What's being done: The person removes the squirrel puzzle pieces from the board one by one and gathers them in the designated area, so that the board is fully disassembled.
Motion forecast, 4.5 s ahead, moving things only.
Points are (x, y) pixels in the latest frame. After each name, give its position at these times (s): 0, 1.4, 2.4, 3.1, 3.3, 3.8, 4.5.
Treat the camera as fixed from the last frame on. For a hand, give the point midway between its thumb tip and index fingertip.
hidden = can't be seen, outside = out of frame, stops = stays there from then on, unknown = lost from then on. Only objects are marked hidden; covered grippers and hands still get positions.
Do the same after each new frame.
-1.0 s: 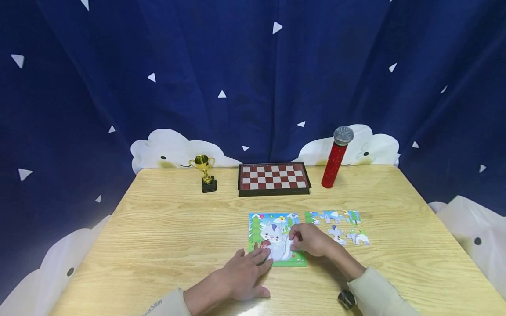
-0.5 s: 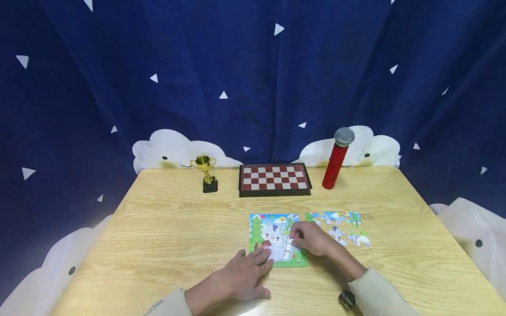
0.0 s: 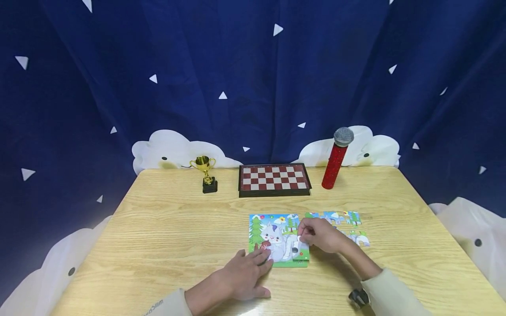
green corner puzzle piece with squirrel tail: (300, 250) (368, 262) stops
right hand: (303, 237) (367, 247) (329, 236) (288, 246) (286, 248) (286, 249) (294, 242)

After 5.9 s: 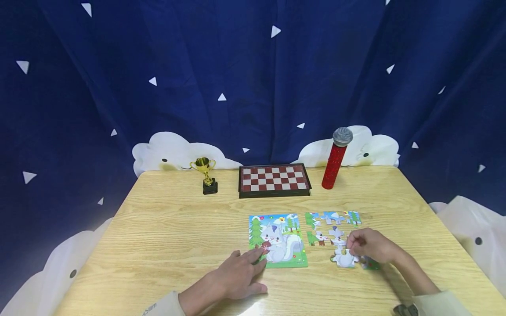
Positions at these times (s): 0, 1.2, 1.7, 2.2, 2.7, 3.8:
green corner puzzle piece with tree trunk: hidden hidden (258, 257) (259, 257) (259, 255) (307, 251)
right hand: (351, 250) (307, 239) (274, 240) (263, 245) (265, 242) (308, 237)

